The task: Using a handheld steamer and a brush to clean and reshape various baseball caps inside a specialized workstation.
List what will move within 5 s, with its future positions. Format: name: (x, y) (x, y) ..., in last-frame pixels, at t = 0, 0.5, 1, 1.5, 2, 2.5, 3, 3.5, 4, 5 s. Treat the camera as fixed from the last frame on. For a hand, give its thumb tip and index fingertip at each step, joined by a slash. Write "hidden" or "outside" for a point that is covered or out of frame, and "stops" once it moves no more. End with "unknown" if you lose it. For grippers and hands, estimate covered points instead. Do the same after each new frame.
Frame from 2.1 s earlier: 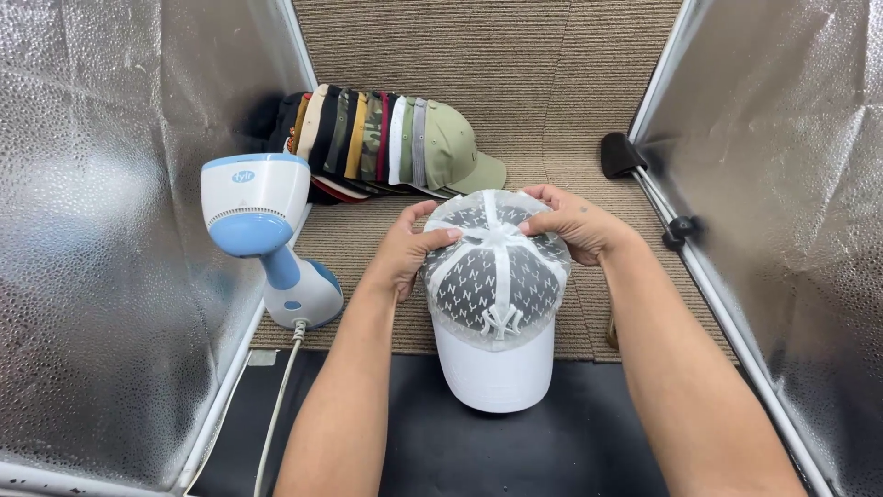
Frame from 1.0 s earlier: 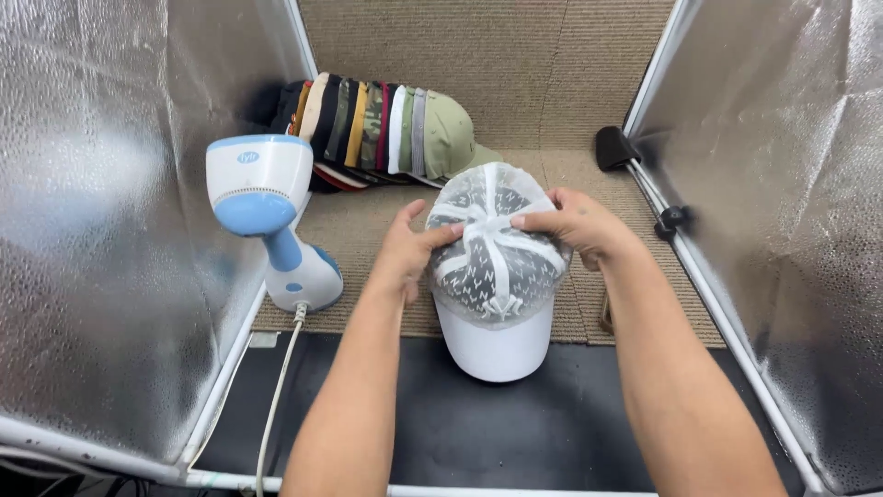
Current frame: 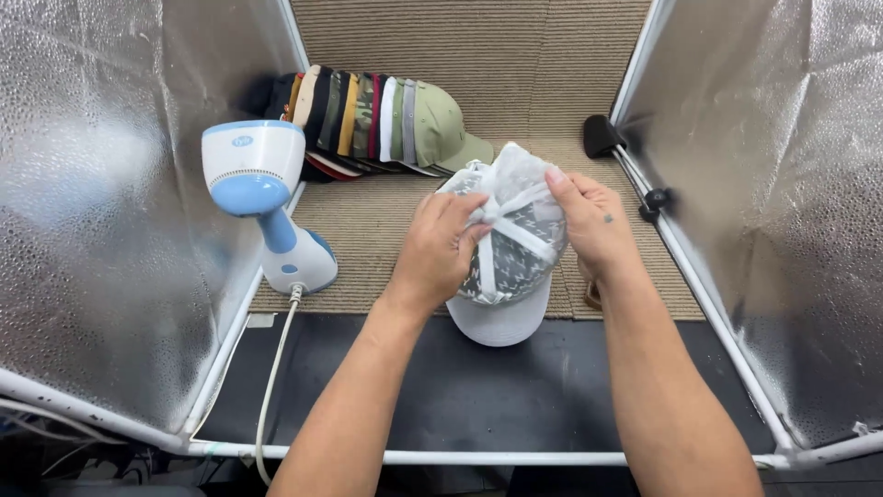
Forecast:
white mesh baseball cap: (502, 248) (486, 356) (480, 400) (495, 393) (504, 395) (516, 422) (483, 490) outside outside outside
left hand: (493, 225)/(490, 196) (496, 268)/(486, 251) (471, 294)/(463, 289) (424, 318)/(439, 311) (415, 345)/(424, 350) (427, 346)/(436, 360) (420, 390)/(421, 395) outside outside outside
right hand: (545, 171)/(531, 186) (524, 310)/(520, 232) (567, 299)/(529, 285) (546, 343)/(510, 329) (612, 357)/(537, 333) (597, 359)/(558, 336) (542, 448)/(491, 397) outside outside outside

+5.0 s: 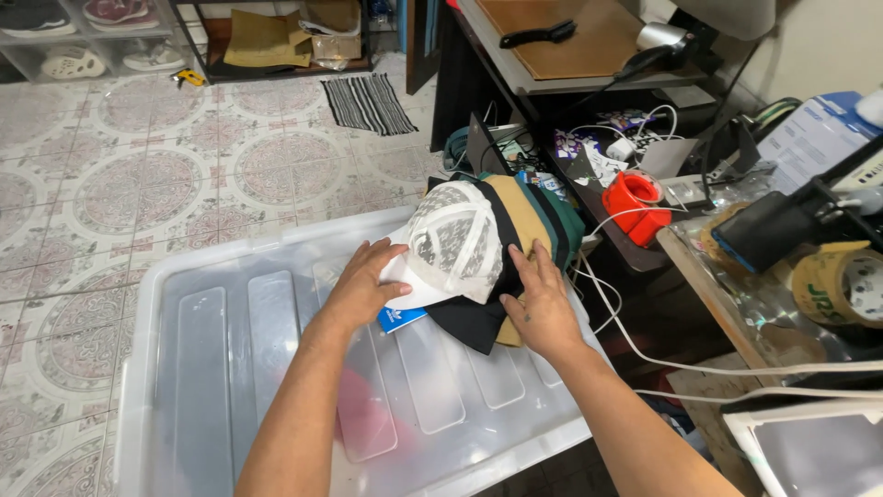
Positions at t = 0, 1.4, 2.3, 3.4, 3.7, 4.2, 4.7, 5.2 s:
left hand: (409, 287)/(405, 248) outside outside unknown
right hand: (505, 298)/(513, 246) outside outside unknown

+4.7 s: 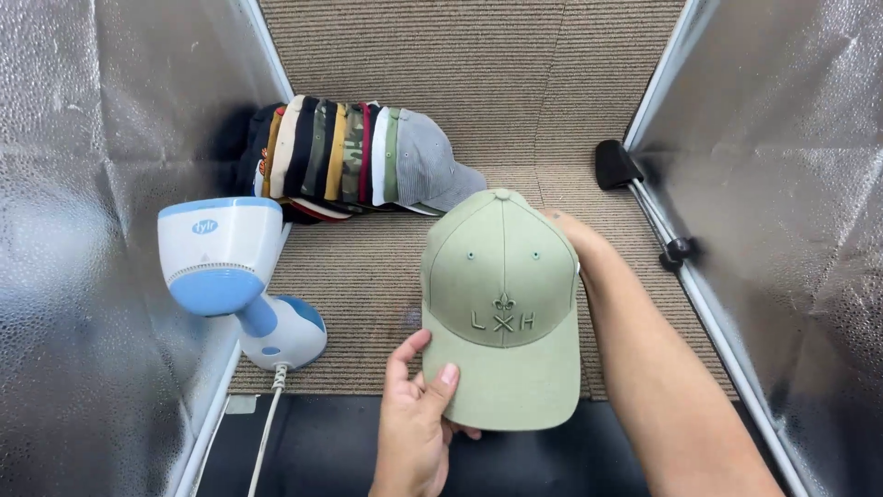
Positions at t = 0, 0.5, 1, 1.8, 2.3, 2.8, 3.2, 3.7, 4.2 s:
light green baseball cap: (501, 309) (499, 315) (501, 320) (501, 320) (498, 337) stops
left hand: (448, 367)/(428, 334) (454, 373)/(441, 338) (460, 379)/(445, 341) (438, 336)/(429, 369) (430, 352)/(426, 365) (459, 233)/(465, 231) (479, 225)/(472, 232) (475, 240)/(474, 250) (477, 226)/(474, 234)
right hand: (528, 236)/(519, 231) (528, 221)/(523, 233) (583, 332)/(581, 298) (573, 326)/(569, 332) (573, 352)/(572, 352) (523, 232)/(516, 237) (512, 234)/(504, 230) (513, 238)/(500, 239) (513, 229)/(510, 233)

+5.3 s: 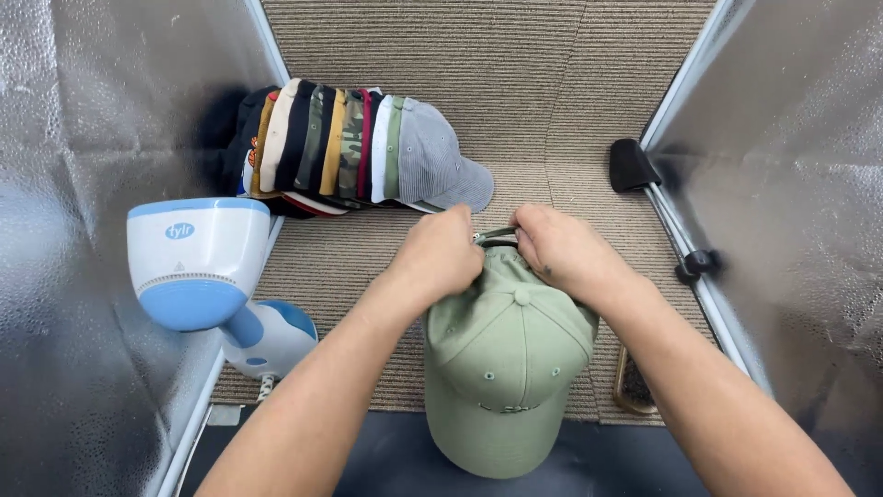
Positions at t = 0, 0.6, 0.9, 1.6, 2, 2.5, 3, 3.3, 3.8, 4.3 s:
light green baseball cap: (506, 356) (507, 360) (509, 356) (496, 354) (507, 356) (496, 355) (502, 368) (503, 365) (508, 363) (499, 375)
left hand: (469, 249)/(461, 241) (483, 279)/(473, 270) (473, 255)/(463, 241) (462, 235)/(461, 232) (455, 250)/(453, 248) (451, 246)/(450, 247) (456, 264)/(457, 280) (419, 340)/(423, 348) (444, 387)/(444, 400) (426, 397)/(433, 413)
right hand: (514, 234)/(524, 233) (516, 236)/(525, 233) (516, 238)/(524, 236) (506, 239)/(503, 236) (507, 242)/(502, 242) (575, 288)/(560, 264) (560, 290)/(551, 285) (555, 290)/(562, 291) (549, 295)/(552, 292) (555, 309)/(567, 303)

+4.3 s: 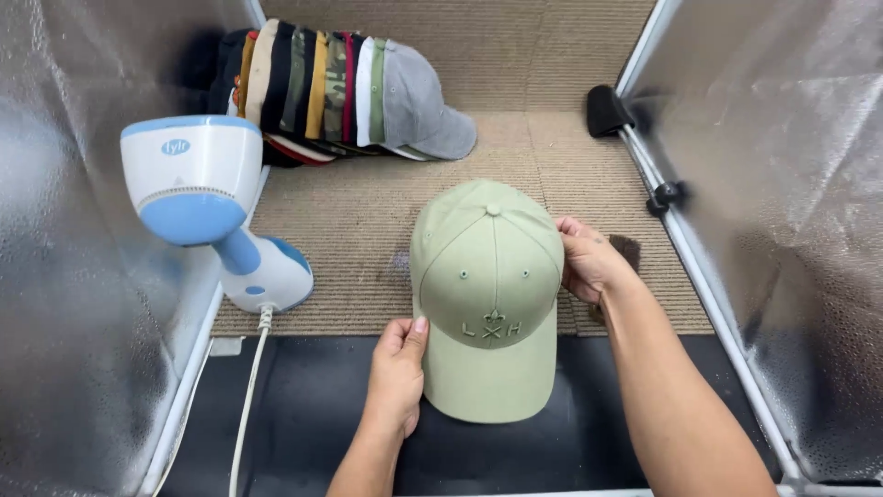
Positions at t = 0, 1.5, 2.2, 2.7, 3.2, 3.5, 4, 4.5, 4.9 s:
light green baseball cap: (487, 300) (486, 373) (484, 365) (489, 367) (486, 362) (486, 363) (487, 384) (499, 378) (495, 381)
wooden bristle brush: (617, 272) (618, 282) (544, 293) (589, 287) (529, 336) (572, 314) (609, 350) (600, 370) (600, 383)
left hand: (419, 321)/(427, 335) (456, 470)/(432, 434) (456, 455)/(433, 424) (461, 457)/(441, 426) (460, 451)/(440, 421) (456, 451)/(439, 419) (446, 445)/(384, 415) (538, 363)/(485, 308) (530, 366)/(480, 322)
right hand: (537, 238)/(548, 232) (591, 243)/(632, 223) (582, 323)/(608, 313) (581, 299)/(617, 228) (530, 336)/(537, 249) (579, 290)/(578, 217) (613, 333)/(616, 271) (592, 334)/(584, 312) (590, 348)/(587, 284)

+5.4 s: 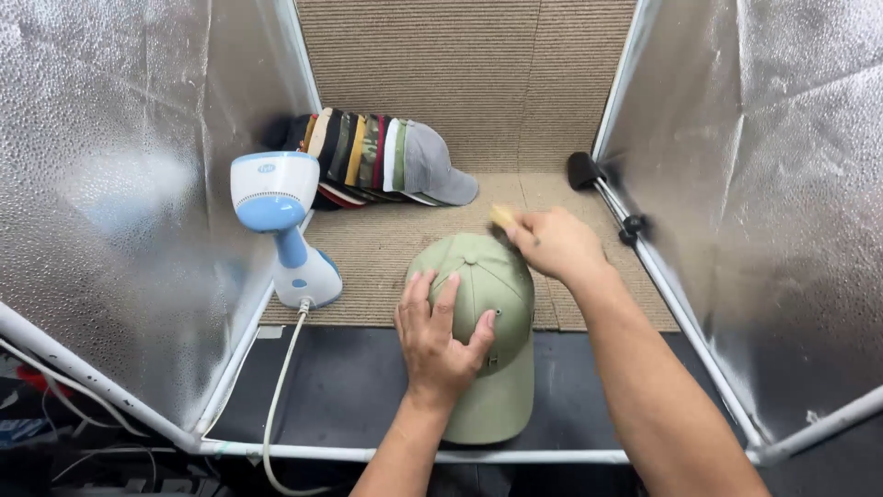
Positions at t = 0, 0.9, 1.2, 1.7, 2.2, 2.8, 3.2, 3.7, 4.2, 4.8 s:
wooden bristle brush: (513, 228) (495, 246) (552, 304) (530, 243) (559, 285) (545, 298) (516, 250) (544, 302) (541, 326) (501, 261)
left hand: (493, 315)/(456, 279) (490, 314)/(451, 275) (484, 314)/(447, 275) (483, 321)/(450, 281) stops
right hand: (500, 228)/(508, 228) (502, 243)/(488, 220) (530, 279)/(530, 279) (514, 232)/(518, 237) (573, 275)/(575, 264) (529, 271)/(530, 273) (505, 243)/(511, 253) (553, 288)/(546, 286) (547, 329)/(557, 314) (511, 263)/(515, 246)

